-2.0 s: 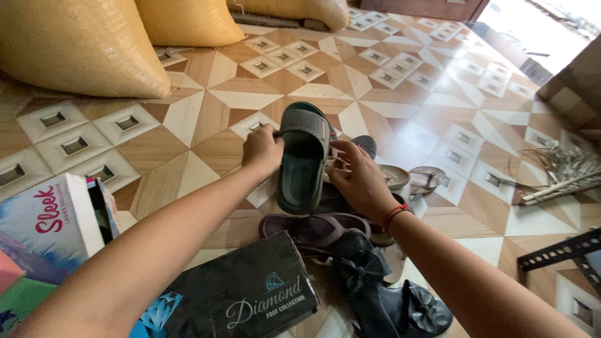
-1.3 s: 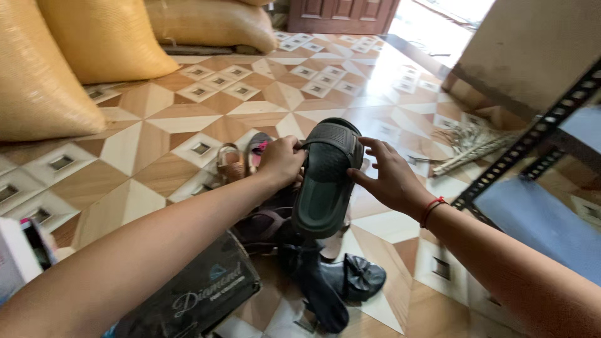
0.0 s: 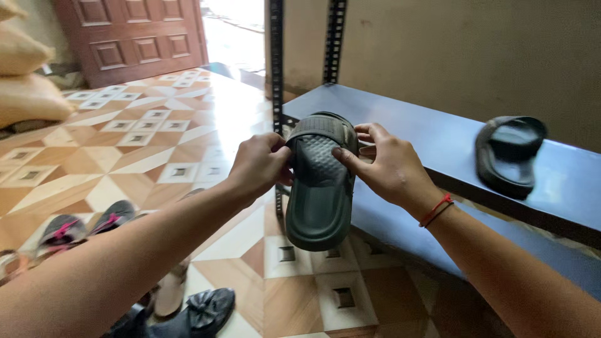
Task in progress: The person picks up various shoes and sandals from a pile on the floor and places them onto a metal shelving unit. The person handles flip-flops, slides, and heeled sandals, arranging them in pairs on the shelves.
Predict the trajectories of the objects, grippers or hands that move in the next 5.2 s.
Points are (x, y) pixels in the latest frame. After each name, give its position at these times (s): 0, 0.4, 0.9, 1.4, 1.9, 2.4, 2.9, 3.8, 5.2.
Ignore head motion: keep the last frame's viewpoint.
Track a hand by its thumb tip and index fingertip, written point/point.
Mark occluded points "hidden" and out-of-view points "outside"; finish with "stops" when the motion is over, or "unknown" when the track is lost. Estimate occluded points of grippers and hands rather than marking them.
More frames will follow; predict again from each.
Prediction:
dark green slide sandal: (320, 180) (411, 171) (516, 149) (569, 156) (571, 167) (565, 182) (575, 183) (579, 179) hidden
dark green slide sandal: (509, 155) (509, 155) (509, 155) (509, 155) (509, 155) (509, 155) (509, 157) (494, 159) (494, 159)
left hand: (287, 150)/(291, 156) (378, 136)/(377, 144) (483, 113)/(477, 124) (539, 122)/(528, 134) (544, 137)/(536, 143) (541, 151)/(540, 153) (490, 146)/(479, 133) (488, 128)/(473, 131) (282, 146)/(290, 143)
right hand: (334, 154)/(357, 132) (435, 137)/(450, 123) (550, 112)/(559, 108) outside outside (598, 163)/outside outside outside (343, 166)/(351, 160)

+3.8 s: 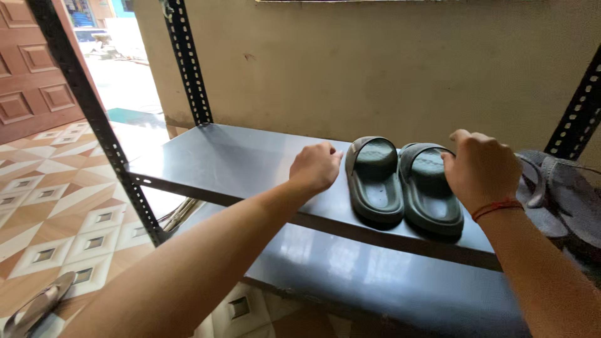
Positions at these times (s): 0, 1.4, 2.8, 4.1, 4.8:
left hand: (341, 151)/(333, 155) (51, 248)/(65, 240) outside outside outside
right hand: (441, 154)/(455, 140) (167, 242)/(177, 232) outside outside outside

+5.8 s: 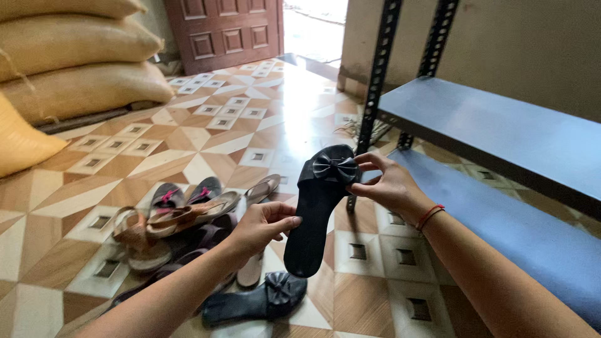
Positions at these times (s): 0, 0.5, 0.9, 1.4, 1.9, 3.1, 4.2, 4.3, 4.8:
black sandal with bow: (317, 208) (399, 173) (467, 152) (536, 133) (526, 132) (522, 129) (541, 131) stops
left hand: (297, 220)/(299, 218) (375, 179)/(374, 181) (444, 151)/(438, 156) (512, 129)/(504, 141) (503, 126)/(494, 134) (513, 113)/(496, 120) (416, 143)/(414, 129) (386, 159)/(386, 148) (291, 224)/(290, 220)
right hand: (348, 190)/(355, 163) (433, 162)/(445, 126) (514, 149)/(539, 116) (589, 138)/outside (562, 144)/(582, 124) (554, 141)/(572, 124) (467, 145)/(476, 120) (442, 154)/(445, 130) (347, 220)/(345, 203)

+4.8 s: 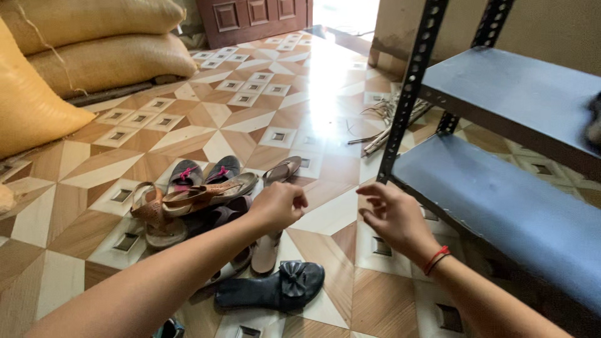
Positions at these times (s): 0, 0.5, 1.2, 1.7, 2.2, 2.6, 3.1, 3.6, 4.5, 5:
black sandal with bow: (269, 289) (269, 289) (279, 284) (286, 268) (308, 242) (339, 218) (440, 189) (565, 165) outside outside
left hand: (302, 212)/(302, 207) (256, 289)/(254, 265) (241, 306)/(248, 278) (249, 295)/(254, 260) (278, 274)/(272, 241) (310, 258)/(298, 222) (403, 239)/(376, 197) (537, 224)/(486, 175) outside outside
right hand: (362, 213)/(361, 194) (316, 261)/(321, 245) (314, 266)/(314, 270) (326, 250)/(321, 253) (352, 220)/(345, 220) (393, 191)/(384, 190) (530, 166)/(507, 164) outside outside outside

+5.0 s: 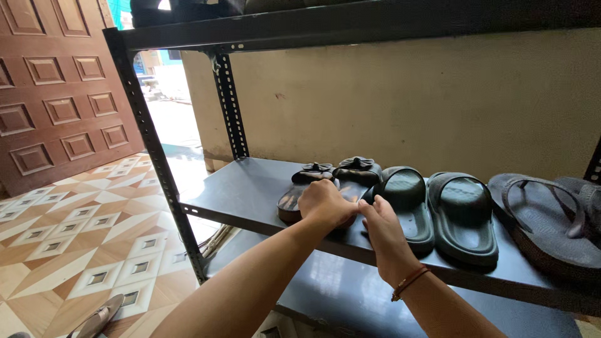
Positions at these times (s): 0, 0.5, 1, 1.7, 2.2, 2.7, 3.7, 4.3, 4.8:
black sandal with bow: (351, 190) (349, 192) (351, 197) (347, 200) (345, 204) (339, 204) stops
left hand: (361, 205)/(332, 205) (364, 209)/(336, 202) (363, 215)/(333, 203) (312, 218)/(284, 198) (314, 218)/(290, 201) (262, 217)/(242, 192) (55, 337)/(61, 326) outside outside
right hand: (363, 202)/(367, 196) (364, 203)/(375, 201) (363, 206)/(375, 204) (332, 234)/(335, 214) (337, 232)/(336, 222) (322, 227)/(324, 214) (151, 303)/(146, 291) outside outside

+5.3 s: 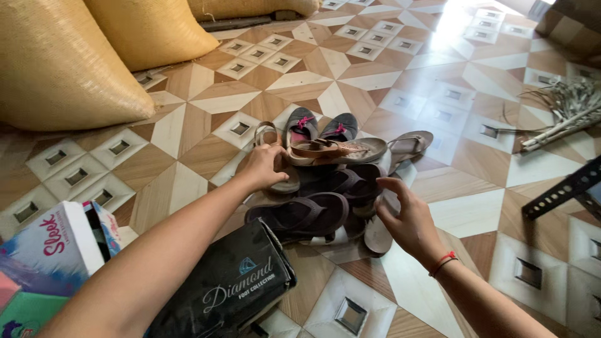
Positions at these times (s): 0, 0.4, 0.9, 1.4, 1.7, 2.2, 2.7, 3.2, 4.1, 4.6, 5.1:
tan slingback sandal: (336, 151) (336, 151) (344, 149) (353, 150) (394, 170) (455, 203) (540, 231) outside outside outside outside
left hand: (288, 178)/(285, 154) (283, 181)/(282, 148) (312, 166)/(315, 160) (343, 161)/(346, 156) (387, 179)/(393, 173) (467, 225)/(471, 216) (525, 251)/(505, 211) outside outside outside outside
right hand: (378, 202)/(382, 182) (354, 211)/(356, 187) (362, 200)/(366, 179) (393, 188)/(395, 175) (412, 179)/(413, 173) (478, 202)/(463, 198) outside outside outside outside unknown

